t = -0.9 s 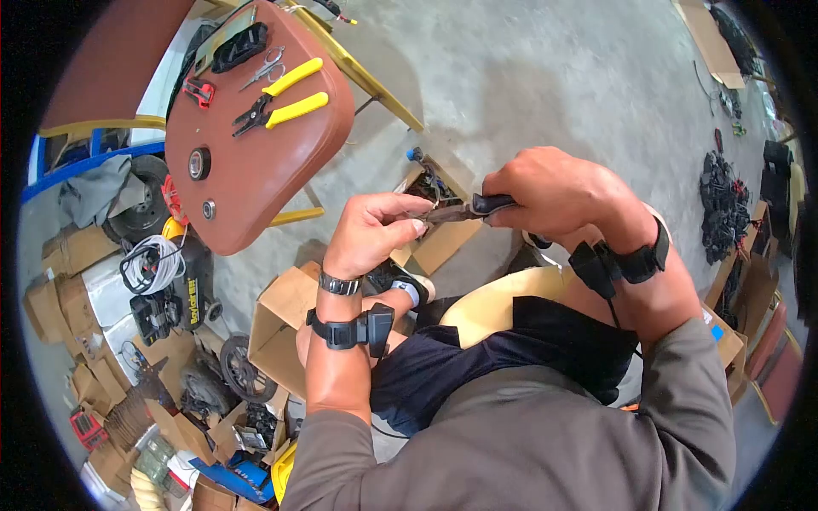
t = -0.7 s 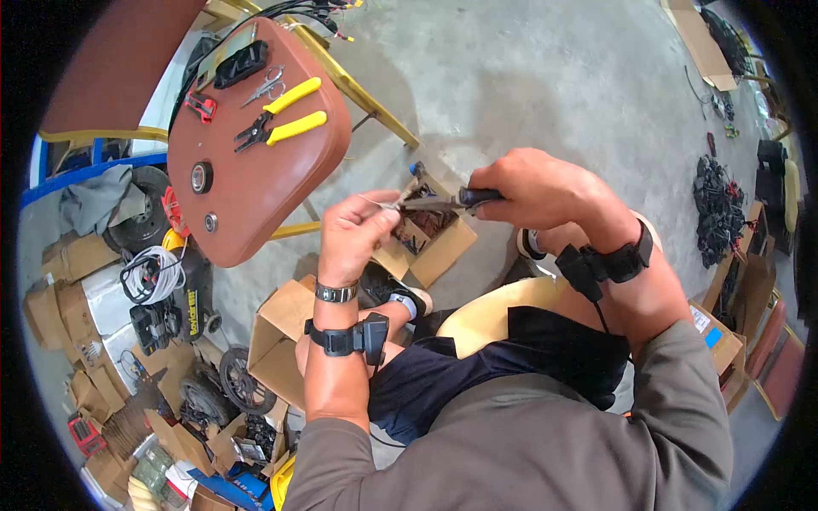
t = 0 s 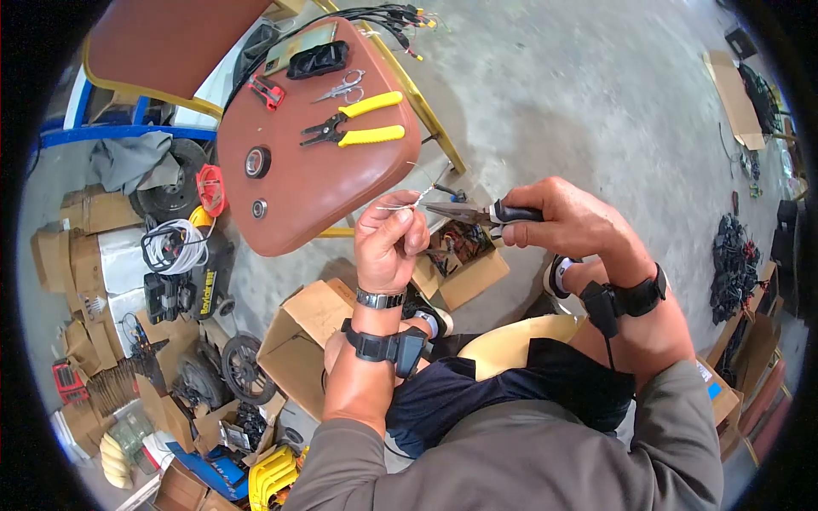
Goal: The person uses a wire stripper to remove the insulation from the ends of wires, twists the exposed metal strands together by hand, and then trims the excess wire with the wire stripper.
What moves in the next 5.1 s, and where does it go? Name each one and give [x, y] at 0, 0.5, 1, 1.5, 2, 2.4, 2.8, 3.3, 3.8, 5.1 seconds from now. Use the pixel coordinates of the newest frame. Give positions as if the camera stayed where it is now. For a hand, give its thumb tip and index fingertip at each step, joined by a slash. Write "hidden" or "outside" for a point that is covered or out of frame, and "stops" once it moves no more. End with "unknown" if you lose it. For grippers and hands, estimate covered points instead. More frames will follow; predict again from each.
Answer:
needle-nose pliers with black and gray handles: [491, 215] [479, 209] [447, 147] [319, 172] stops
short thin twisted wires: [418, 202] [407, 191] [385, 201] [340, 249] [342, 230] [421, 228] [459, 238] [454, 228] [450, 222] [445, 207]
left hand: [402, 213]/[415, 194] [392, 203]/[399, 188] [372, 218]/[380, 198] [326, 261]/[330, 248] [331, 249]/[334, 234] [395, 240]/[403, 232] [439, 249]/[437, 246] [436, 234]/[432, 229] [439, 226]/[434, 222] [432, 214]/[436, 203]
right hand: [511, 238]/[508, 224] [495, 232]/[495, 223] [461, 157]/[446, 144] [337, 191]/[324, 171] [379, 213]/[356, 204] [442, 220]/[436, 219] [481, 229]/[481, 236] [471, 237]/[478, 230] [466, 218]/[478, 219] [462, 204]/[471, 210]

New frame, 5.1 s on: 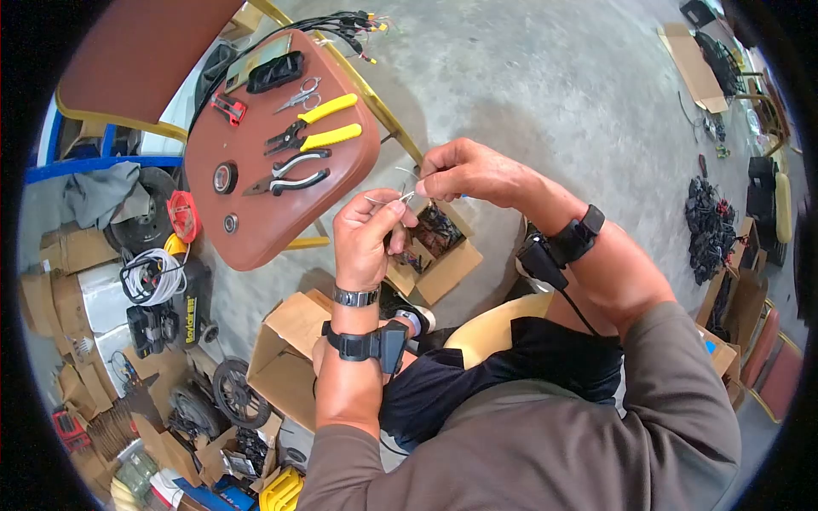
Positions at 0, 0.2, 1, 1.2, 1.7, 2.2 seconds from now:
right hand: [424, 190]/[433, 196] [422, 191]/[440, 196] [422, 191]/[439, 196] [422, 193]/[440, 197] [423, 193]/[411, 186] [417, 186]/[415, 180]

